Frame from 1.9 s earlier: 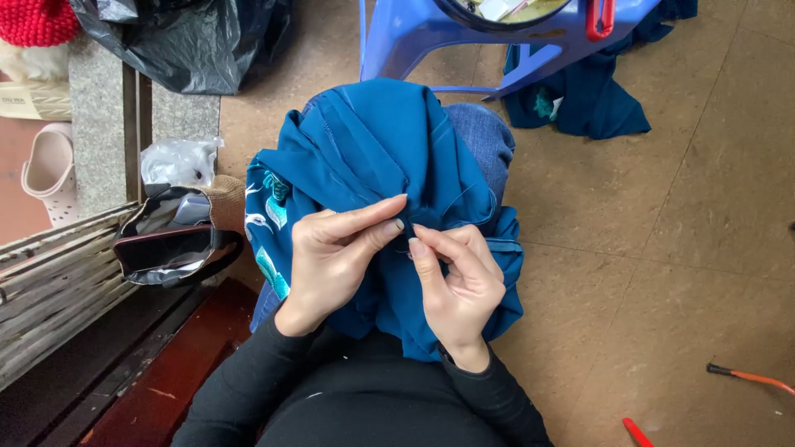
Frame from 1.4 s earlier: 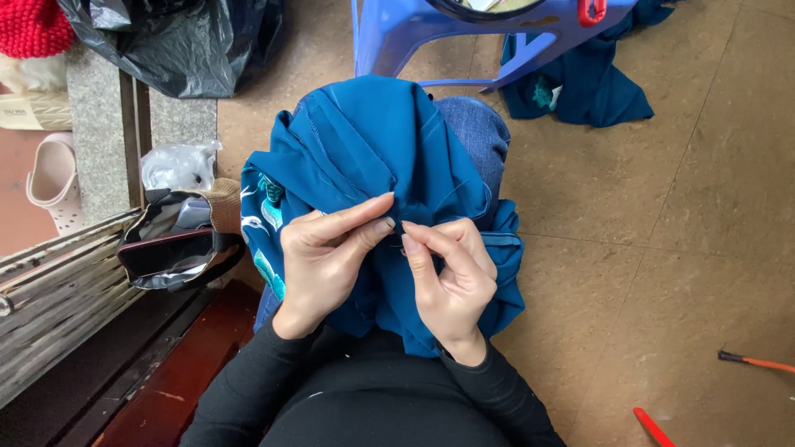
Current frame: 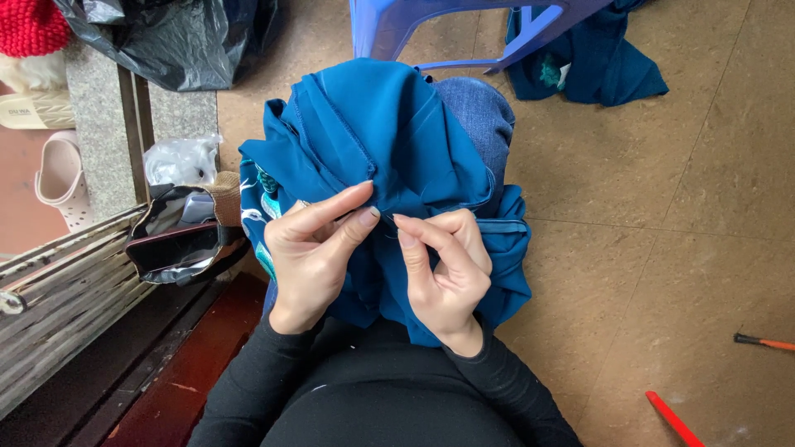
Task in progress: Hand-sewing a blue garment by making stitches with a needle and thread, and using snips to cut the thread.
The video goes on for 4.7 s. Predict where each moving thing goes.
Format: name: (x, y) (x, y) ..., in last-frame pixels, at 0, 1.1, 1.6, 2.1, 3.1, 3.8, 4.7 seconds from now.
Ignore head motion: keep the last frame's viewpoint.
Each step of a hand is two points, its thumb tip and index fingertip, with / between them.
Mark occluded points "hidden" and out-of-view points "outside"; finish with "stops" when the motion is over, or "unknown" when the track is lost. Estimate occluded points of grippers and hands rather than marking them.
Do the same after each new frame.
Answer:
blue garment with floral print: (383, 192) (384, 193) (383, 194) (381, 194) (368, 204) (382, 219) (382, 206)
sewing needle with thread: (389, 217) (386, 229) (386, 230) (386, 241) (373, 184) (401, 92) (328, 131)
left hand: (372, 217)/(355, 190) (377, 225)/(360, 197) (378, 229)/(362, 200) (374, 235)/(360, 197) (385, 225)/(308, 136) (406, 255)/(324, 155) (401, 252)/(400, 199)
right hand: (402, 223)/(395, 215) (393, 234)/(392, 227) (397, 232)/(391, 226) (390, 230)/(390, 237) (387, 176)/(401, 176) (421, 77)/(440, 47) (406, 97)/(392, 42)

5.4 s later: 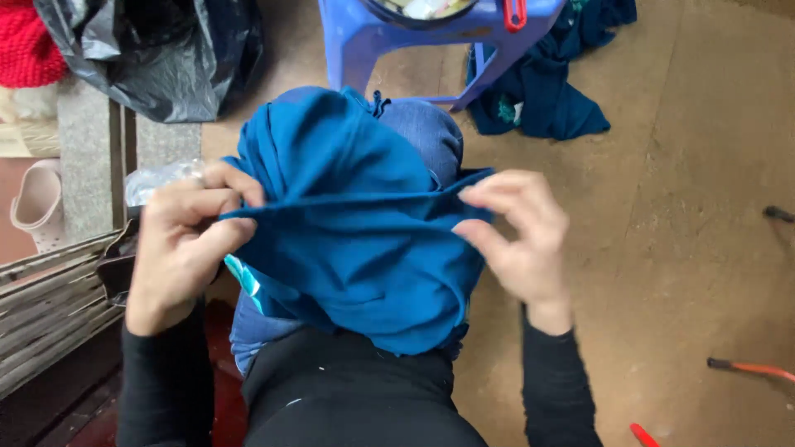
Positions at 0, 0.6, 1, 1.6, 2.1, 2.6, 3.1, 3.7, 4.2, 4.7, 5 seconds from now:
blue garment with floral print: (354, 221) (348, 231) (361, 225) (355, 223) (355, 226) (348, 225) (354, 224) (356, 229) (363, 226) (346, 221) (392, 239)
left hand: (245, 231)/(226, 246) (277, 219)/(245, 244) (281, 217)/(246, 243) (251, 208)/(239, 224) (249, 209)/(238, 227) (226, 202)/(232, 214) (231, 205)/(233, 219) (221, 199)/(228, 199) (222, 174)/(203, 140) (450, 183)/(451, 163) (407, 261)/(412, 253)
right hand: (452, 226)/(466, 199) (467, 176)/(464, 192) (526, 178)/(518, 190) (458, 216)/(454, 217) (422, 188)/(418, 186) (505, 200)/(511, 189) (442, 184)/(441, 181) (568, 220)/(575, 210) (600, 234)/(612, 217) (480, 178)/(477, 184) (527, 224)/(536, 227)

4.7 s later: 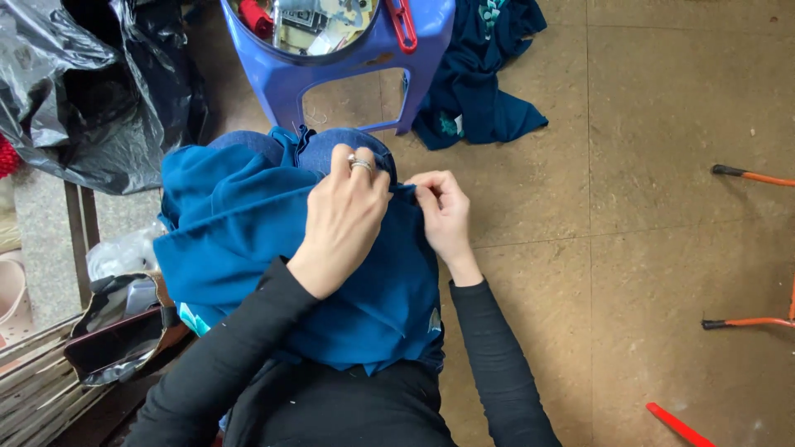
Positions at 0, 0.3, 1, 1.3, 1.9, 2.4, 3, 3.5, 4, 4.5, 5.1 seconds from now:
blue garment with floral print: (292, 248) (321, 256) (312, 244) (310, 246) (304, 256) (293, 261) (275, 263) (276, 264) (298, 263) (287, 258) (288, 256)
left hand: (382, 192)/(377, 174) (339, 273)/(344, 265) (210, 254)/(211, 257) (200, 260)/(200, 261) (93, 253)/(99, 266) (101, 253)/(106, 265) (359, 209)/(342, 164) (363, 206)/(347, 163) (331, 220)/(328, 212) (280, 233)/(285, 235) (279, 240)/(284, 239)
right hand: (416, 183)/(414, 189) (458, 216)/(466, 218) (407, 175)/(401, 171) (409, 191)/(402, 178) (402, 163)/(402, 165) (370, 186)/(358, 179) (365, 187)/(365, 182) (413, 153)/(404, 167) (588, 148)/(622, 116) (338, 183)/(336, 184) (401, 165)/(391, 176)

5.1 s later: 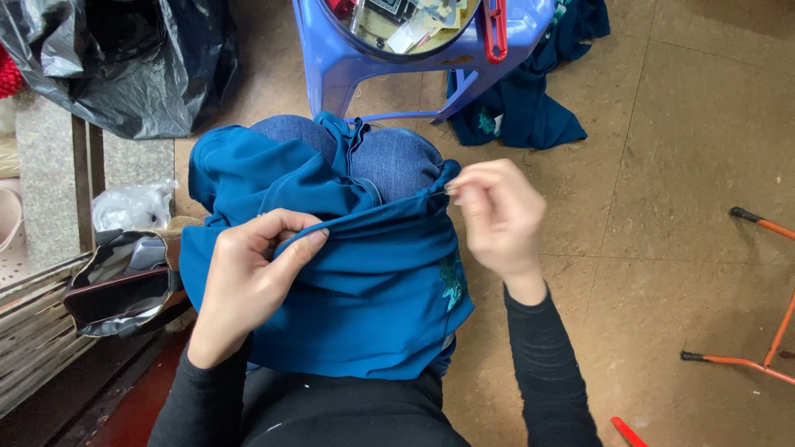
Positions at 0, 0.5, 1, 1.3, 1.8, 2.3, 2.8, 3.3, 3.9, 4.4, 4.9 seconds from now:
blue garment with floral print: (328, 255) (339, 254) (340, 256) (305, 254) (306, 234) (319, 279) (319, 266) (324, 260) (331, 259) (328, 247) (344, 242)
left hand: (320, 236)/(325, 236) (288, 248)/(290, 240) (293, 248)/(297, 238) (464, 311)/(470, 283) (375, 326)/(384, 303) (304, 280)/(286, 253) (256, 248)/(241, 253) (186, 240)/(163, 262) (125, 192)/(95, 211) (119, 131)/(91, 151) (506, 261)/(474, 261)
right hand: (465, 177)/(451, 187) (671, 210)/(708, 191) (716, 222)/(726, 216) (470, 295)/(457, 257) (394, 329)/(387, 278) (327, 272)/(321, 218) (405, 243)/(398, 249) (472, 213)/(460, 188) (489, 229)/(484, 239) (525, 235)/(517, 245) (509, 280)/(502, 293)

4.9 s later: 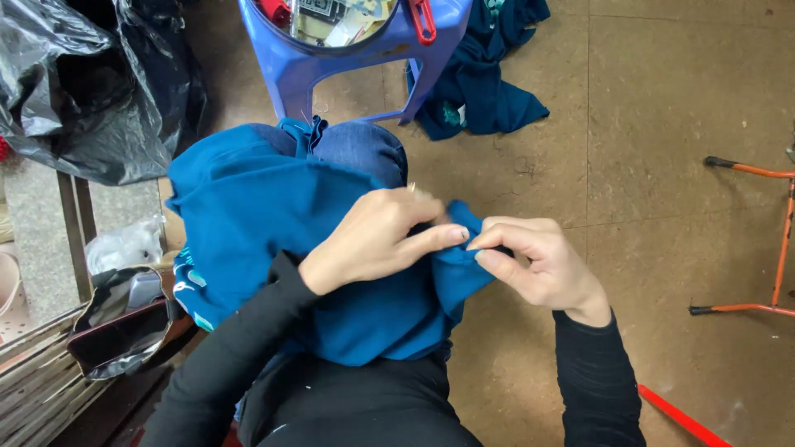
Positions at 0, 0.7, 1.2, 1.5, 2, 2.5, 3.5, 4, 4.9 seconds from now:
blue garment with floral print: (311, 238) (301, 236) (327, 253) (327, 249) (301, 243) (326, 253) (307, 246) (309, 244) (328, 252)
left hand: (464, 229)/(439, 237) (400, 199)/(376, 246) (374, 183)/(329, 197) (336, 188)/(288, 212) (459, 266)/(438, 262) (287, 264)/(241, 248) (117, 174)/(95, 222) (110, 153)/(73, 164) (346, 167)/(295, 231)
right hand: (477, 251)/(473, 264) (462, 220)/(456, 236) (471, 210)/(465, 215) (455, 223)/(448, 217) (467, 242)/(466, 241) (502, 201)/(505, 189) (462, 215)/(462, 221) (512, 213)/(509, 220) (454, 243)/(441, 256)

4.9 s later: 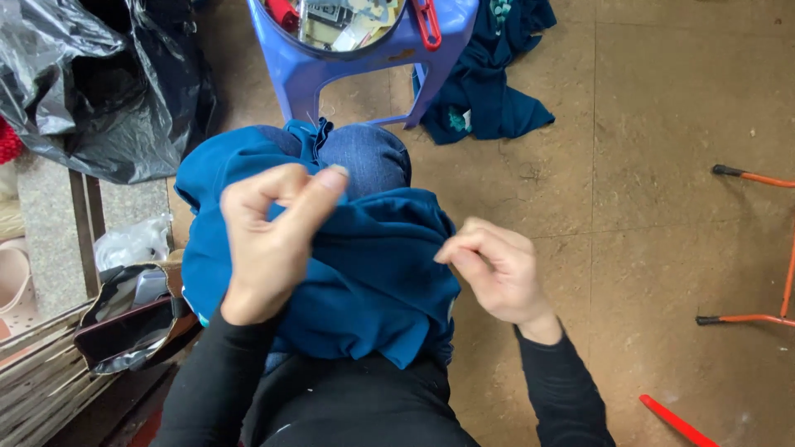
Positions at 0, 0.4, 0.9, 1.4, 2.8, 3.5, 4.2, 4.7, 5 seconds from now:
blue garment with floral print: (325, 255) (323, 256) (316, 262) (324, 270) (315, 262) (306, 267) (319, 256) (315, 261) (311, 261)
left hand: (344, 172)/(294, 234) (353, 190)/(283, 243) (334, 232)/(247, 256) (317, 258)/(244, 259) (316, 163)/(273, 225) (302, 232)/(273, 256) (206, 193)/(195, 222) (254, 221)/(189, 254) (244, 250)/(228, 266)
right hand: (449, 249)/(437, 261) (404, 215)/(390, 204) (370, 268)/(365, 232) (387, 256)/(385, 258) (488, 203)/(486, 222) (310, 248)/(292, 231) (430, 210)/(427, 215) (483, 208)/(478, 208) (461, 190)/(459, 169)

